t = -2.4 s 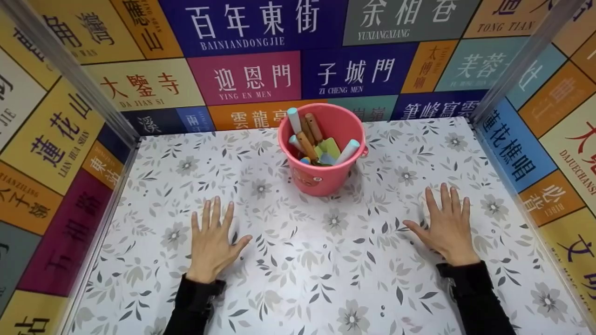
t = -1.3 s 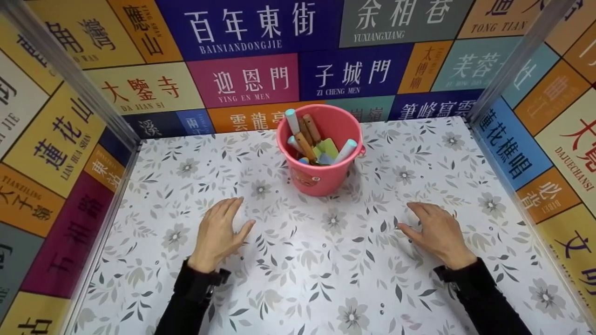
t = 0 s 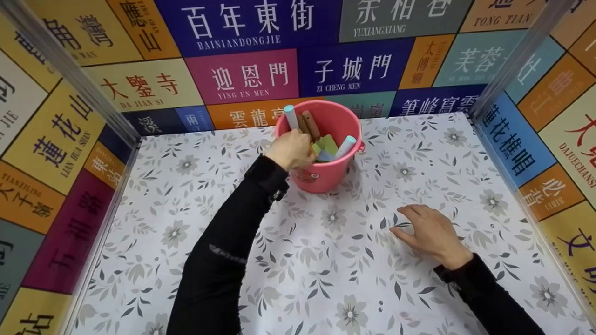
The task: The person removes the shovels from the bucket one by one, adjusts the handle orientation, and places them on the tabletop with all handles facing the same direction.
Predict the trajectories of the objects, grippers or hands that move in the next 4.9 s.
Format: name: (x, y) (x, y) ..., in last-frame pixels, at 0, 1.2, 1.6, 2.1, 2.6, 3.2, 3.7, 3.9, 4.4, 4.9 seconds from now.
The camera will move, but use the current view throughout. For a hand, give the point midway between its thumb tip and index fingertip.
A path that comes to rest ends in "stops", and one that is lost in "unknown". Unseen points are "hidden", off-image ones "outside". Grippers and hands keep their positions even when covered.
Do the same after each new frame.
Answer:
green shovel with yellow handle: hidden hidden hidden hidden hidden (297, 145) (273, 162) (262, 179) (267, 201) (292, 186)
left hand: (315, 150) (318, 140) (318, 138) (318, 134) (318, 134) (291, 141) (255, 169) (246, 191) (252, 215) (280, 206)
right hand: (401, 215) (402, 215) (400, 216) (401, 217) (401, 216) (405, 215) (402, 212) (398, 211) (391, 205) (361, 199)

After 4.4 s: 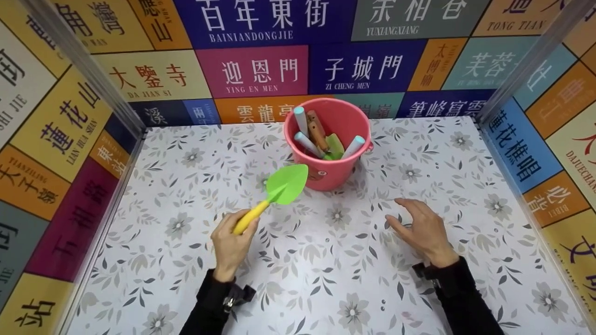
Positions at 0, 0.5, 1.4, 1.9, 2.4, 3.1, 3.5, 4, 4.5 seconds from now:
green shovel with yellow handle: (274, 196) (301, 183) (340, 194) (342, 192) (326, 206) (320, 221) (319, 220) (314, 214) (316, 214)
left hand: (259, 210) (287, 201) (322, 210) (323, 209) (303, 195) (314, 205) (314, 208) (303, 202) (306, 203)
right hand: (397, 205) (368, 198) (341, 187) (343, 186) (326, 207) (325, 224) (325, 225) (333, 210) (332, 219)

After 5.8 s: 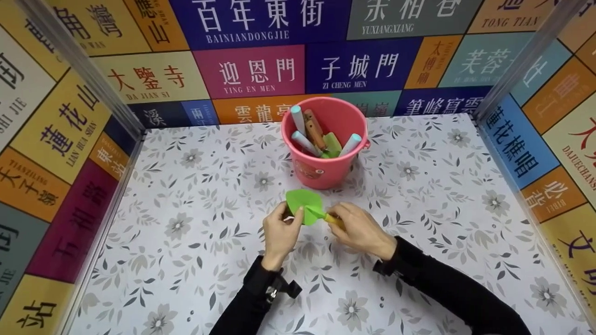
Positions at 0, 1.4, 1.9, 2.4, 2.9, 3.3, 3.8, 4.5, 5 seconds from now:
green shovel with yellow handle: (317, 212) (451, 203) (459, 207) stops
left hand: (308, 202) (251, 226) (244, 228) (242, 228) (242, 227) (248, 223) (262, 219) (278, 183) (289, 114)
right hand: (334, 215) (459, 212) (467, 215) (466, 215) (469, 210) (454, 200) (414, 209) (397, 219) (395, 223)

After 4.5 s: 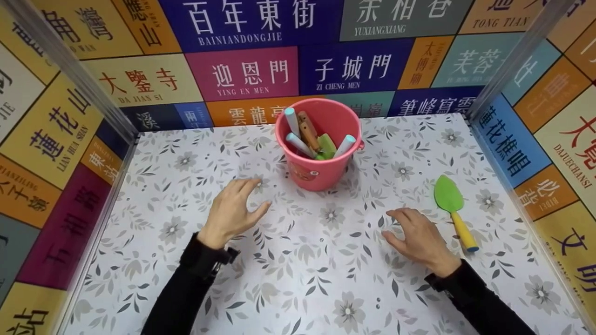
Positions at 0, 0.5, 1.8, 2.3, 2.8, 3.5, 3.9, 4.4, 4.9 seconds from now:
light blue shovel: (293, 124) (293, 124) hidden hidden (292, 134) (279, 123) (264, 153) (270, 187) (303, 201)
left hand: (272, 186) (282, 116) (303, 114) (305, 122) (299, 114) (270, 112) (240, 151) (244, 189) (276, 201)
right hand: (391, 219) (390, 224) (389, 229) (390, 229) (389, 228) (392, 227) (391, 225) (389, 216) (372, 197)

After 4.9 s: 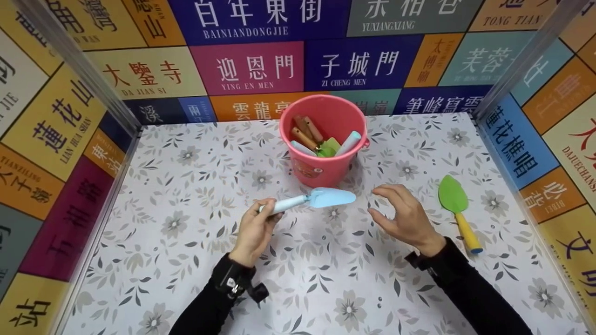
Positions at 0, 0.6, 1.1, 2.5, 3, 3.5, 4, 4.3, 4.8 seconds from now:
light blue shovel: (306, 198) (325, 207) (329, 205) (335, 211) (320, 186) (324, 190) (331, 196) (332, 197) (336, 195)
left hand: (279, 198) (299, 205) (311, 209) (327, 228) (327, 211) (336, 215) (344, 221) stops
right hand: (377, 196) (363, 200) (370, 192) (365, 191) (376, 179) (349, 196) (337, 201) (337, 201) (341, 198)

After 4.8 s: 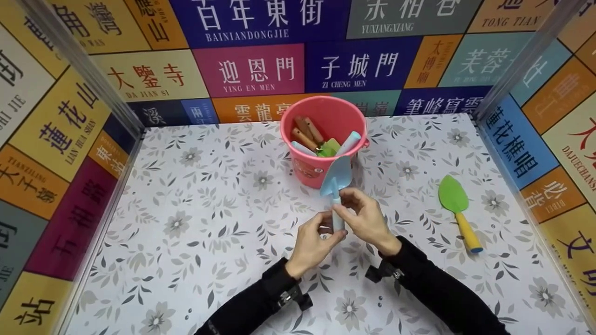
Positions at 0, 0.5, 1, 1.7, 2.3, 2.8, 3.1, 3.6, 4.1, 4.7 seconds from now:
light blue shovel: (336, 195) (389, 177) (425, 187) (419, 205) (417, 208) (416, 208) (417, 208) (415, 207) (415, 198) (415, 198)
left hand: (347, 218) (306, 216) (260, 221) (243, 224) (240, 229) (240, 230) (240, 230) (240, 229) (247, 225) (260, 220)
right hand: (341, 197) (394, 179) (428, 188) (423, 205) (421, 207) (420, 209) (421, 208) (423, 205) (421, 195) (400, 205)

